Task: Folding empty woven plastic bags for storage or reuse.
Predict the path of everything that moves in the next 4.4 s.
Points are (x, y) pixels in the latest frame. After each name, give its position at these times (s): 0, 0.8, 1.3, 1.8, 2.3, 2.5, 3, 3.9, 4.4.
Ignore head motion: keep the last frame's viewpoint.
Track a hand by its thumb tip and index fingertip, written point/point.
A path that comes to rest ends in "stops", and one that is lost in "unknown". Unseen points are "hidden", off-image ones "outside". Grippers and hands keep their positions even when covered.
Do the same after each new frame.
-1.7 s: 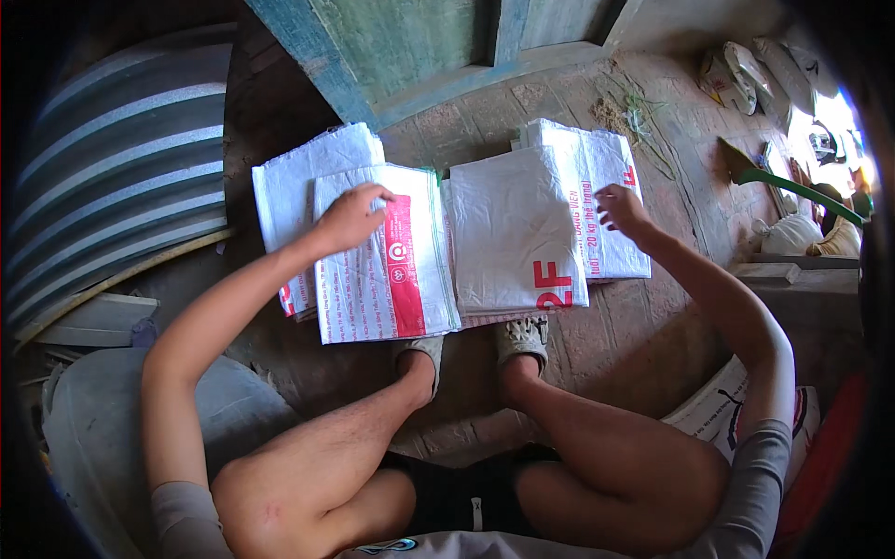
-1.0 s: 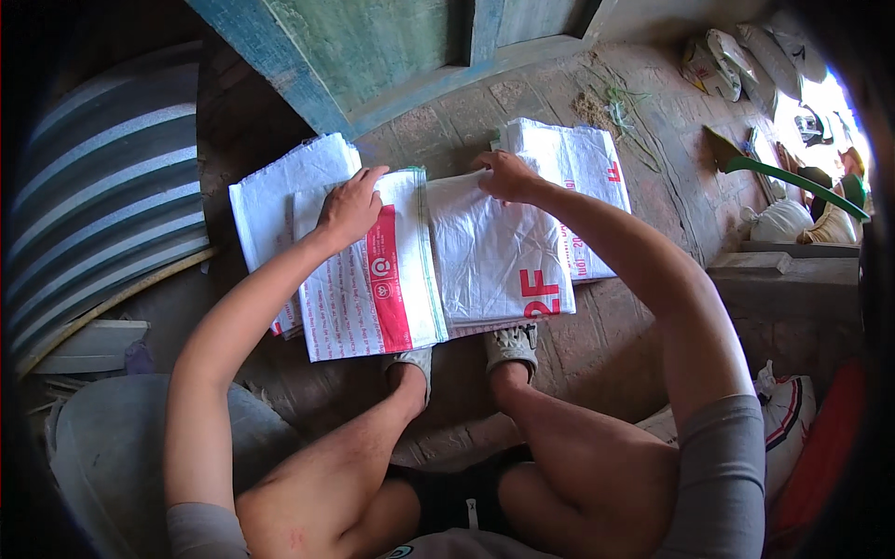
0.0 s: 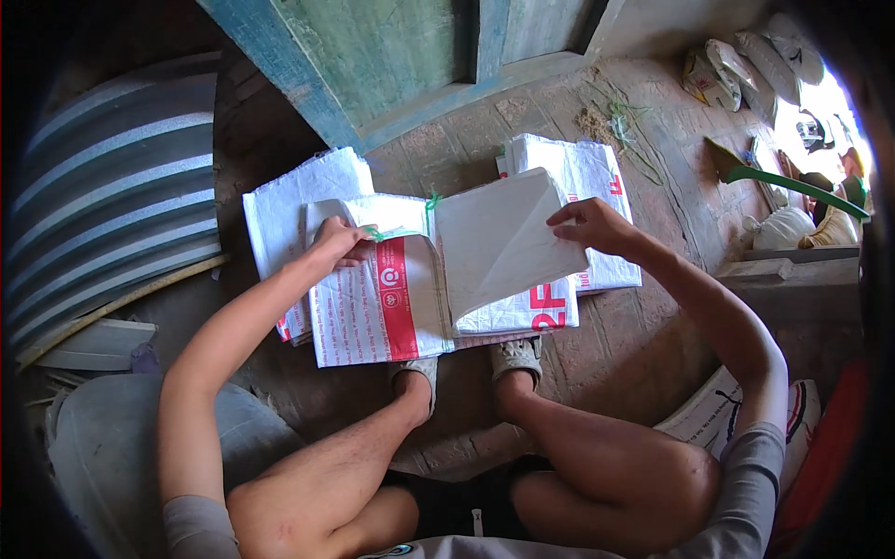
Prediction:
white woven sack with red print and green stitching: (445, 273) (462, 275) (454, 276) (450, 205) (441, 259) (453, 272) (483, 261) (473, 245) (461, 252)
left hand: (373, 226)/(363, 237) (270, 295)/(270, 295) (204, 286)/(205, 286) (138, 230)/(148, 221) (132, 232)/(139, 223) (133, 226)/(139, 222) (179, 190)/(170, 164) (270, 308)/(273, 306) (237, 326)/(242, 321)
right hand: (565, 230)/(553, 219) (654, 252)/(637, 237) (712, 237)/(702, 229) (767, 239)/(759, 231) (780, 238)/(773, 222) (777, 224)/(768, 208) (709, 159)/(719, 135) (668, 302)/(676, 291) (664, 277)/(664, 276)

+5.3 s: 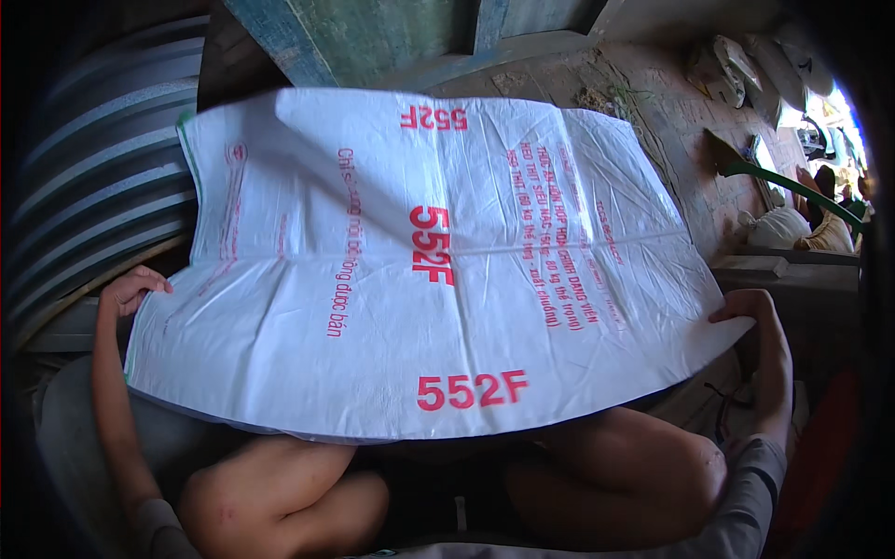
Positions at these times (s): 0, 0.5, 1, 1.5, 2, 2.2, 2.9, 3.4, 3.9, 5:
white woven sack with red print and green stitching: (436, 254) (441, 277) (442, 219) (422, 195) (420, 206) (413, 206) (416, 207) (456, 203) (433, 199) (403, 208)
left hand: (162, 288)/(169, 290) (172, 308)/(178, 314) (152, 225)/(184, 224) (197, 252)/(202, 264) (211, 250)/(202, 250) (200, 247)/(197, 247) (316, 259)/(324, 227) (307, 226)/(302, 190) (320, 223)/(308, 204) (296, 255)/(298, 250)
right hand: (709, 321)/(715, 320) (725, 305)/(719, 302) (734, 211)/(724, 195) (681, 208)/(673, 223) (653, 215)/(659, 222) (660, 208)/(661, 214) (622, 188)/(622, 186) (622, 198)/(632, 197) (563, 207)/(570, 193) (527, 227)/(532, 228)

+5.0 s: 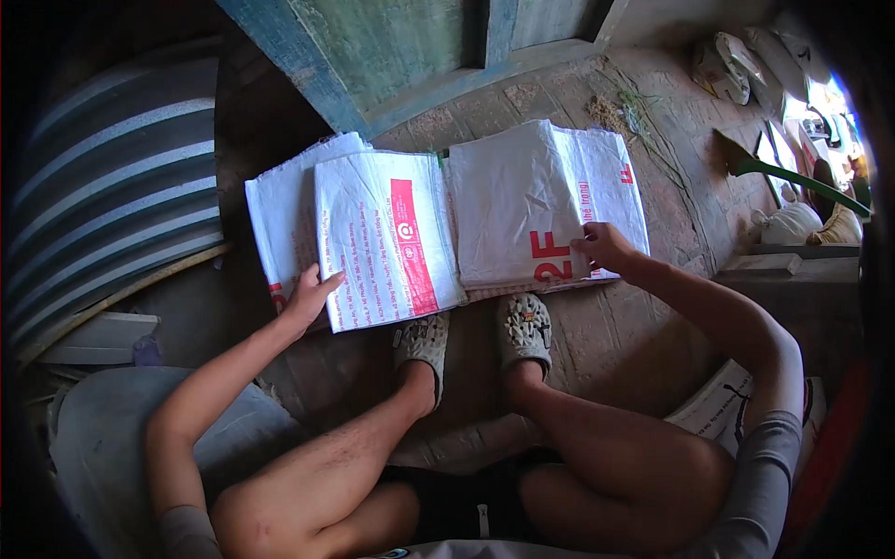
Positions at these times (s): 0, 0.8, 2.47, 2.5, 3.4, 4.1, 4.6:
white woven sack with red print and green stitching: (454, 228) (417, 272) (445, 252) (440, 249) (451, 263) (441, 241) (452, 226)
left hand: (345, 274)/(345, 269) (410, 369)/(432, 314) (385, 262)/(403, 265) (383, 263)/(399, 265) (391, 295)/(404, 300) (369, 254)/(361, 245) (383, 257)/(390, 240)
right hand: (572, 244)/(575, 244) (519, 373)/(486, 359) (543, 345)/(544, 321) (540, 341)/(545, 317) (560, 279)/(544, 244) (532, 232)/(523, 235) (550, 248)/(537, 228)

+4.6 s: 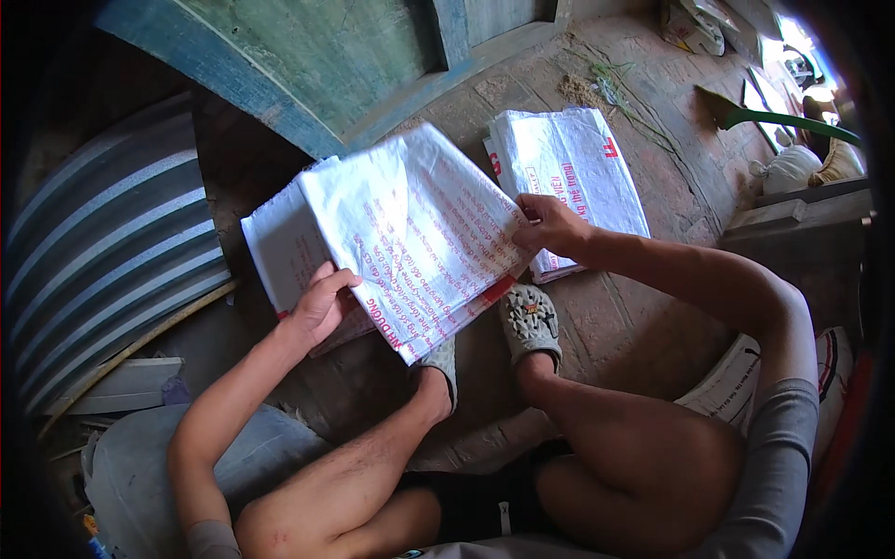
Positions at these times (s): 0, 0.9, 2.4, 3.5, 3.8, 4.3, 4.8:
white woven sack with red print and green stitching: (415, 238) (422, 198) (438, 183) (441, 213) (458, 223) (488, 239) (474, 221)
left hand: (355, 278)/(362, 260) (341, 212)/(326, 187) (377, 217)/(368, 184) (398, 239)/(411, 186) (446, 224)/(454, 195) (462, 232)/(467, 221) (457, 229)/(460, 218)
right hand: (516, 241)/(502, 223) (515, 263)/(504, 228) (522, 232)/(520, 216) (510, 275)/(508, 235) (518, 286)/(503, 243) (523, 288)/(506, 242) (526, 279)/(516, 240)

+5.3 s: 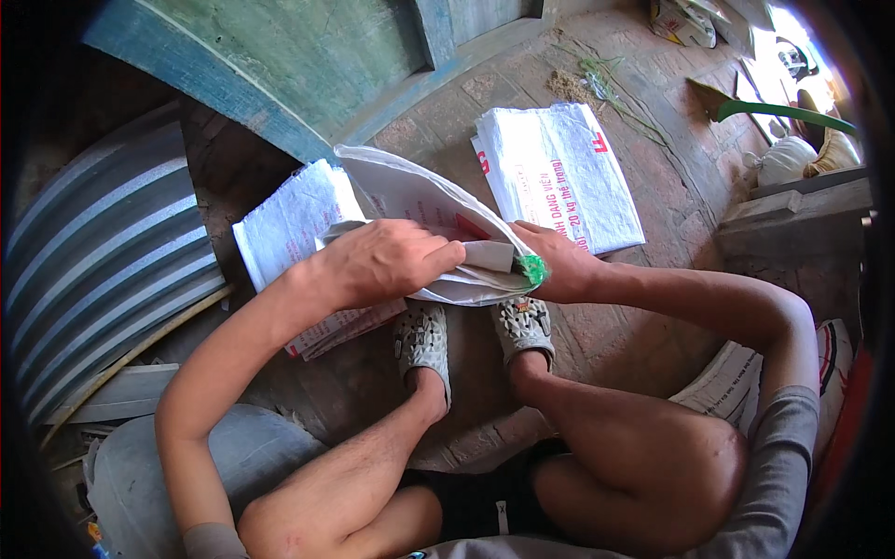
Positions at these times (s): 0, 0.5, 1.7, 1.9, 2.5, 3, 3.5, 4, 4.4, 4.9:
white woven sack with red print and green stitching: (441, 226) (451, 230) (405, 192) (439, 235) (450, 268) (482, 287) (502, 184) (549, 178) (487, 212) (487, 212)
white woven sack with red print and blue edge: (294, 231) (294, 231) (294, 231) (294, 231) (294, 231) (294, 231) (294, 231) (294, 231) (294, 231) (236, 320)
left hand: (436, 266)/(443, 259) (452, 260)/(466, 252) (297, 175)/(312, 148) (330, 193)/(362, 190) (412, 295)/(420, 272) (438, 308)/(441, 279) (481, 192)/(461, 160) (344, 274)/(351, 255) (332, 346)/(339, 312) (310, 345)/(323, 320)
right hand: (507, 280)/(494, 242) (512, 281)/(498, 234) (499, 176)/(487, 157) (505, 149)/(502, 148) (522, 192)/(522, 199) (551, 333)/(541, 321) (608, 208)/(607, 189) (610, 190)/(621, 171) (599, 216)/(587, 175) (543, 335)/(510, 334)

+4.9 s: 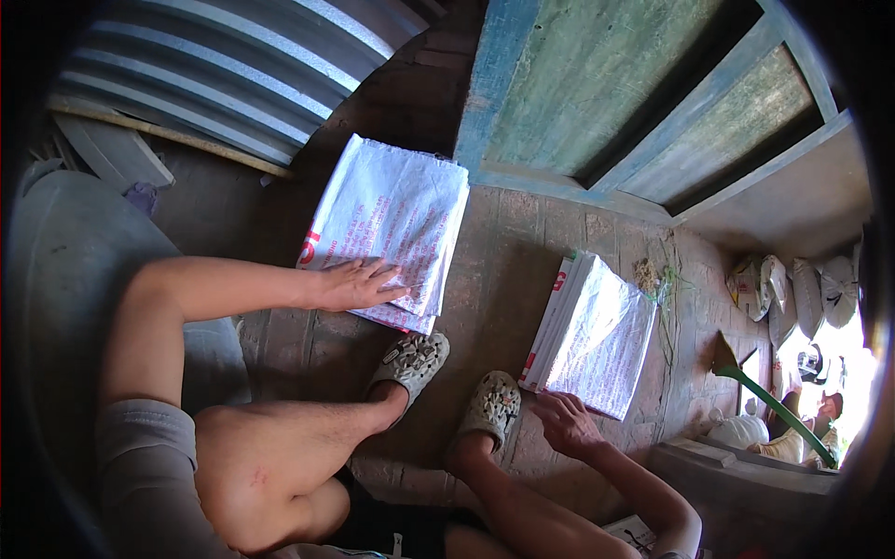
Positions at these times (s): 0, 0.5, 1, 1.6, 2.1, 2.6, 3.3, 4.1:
white woven sack with red print and blue edge: (392, 231) (417, 256) (440, 297) (456, 302) (460, 312) (490, 308) (498, 309) (521, 313)
left hand: (368, 295)/(405, 289) (429, 369)/(427, 361) (417, 391)/(427, 394) (413, 346)/(428, 346) (434, 276)/(445, 273) (459, 197)/(473, 185) (451, 188)/(451, 181) (405, 161)/(395, 166)
right hand: (550, 425)/(533, 410) (522, 402)/(511, 383) (575, 339)/(556, 331) (564, 379)/(559, 372) (589, 387)/(599, 381) (554, 296)/(560, 264) (595, 312)/(591, 304) (646, 332)/(648, 341)

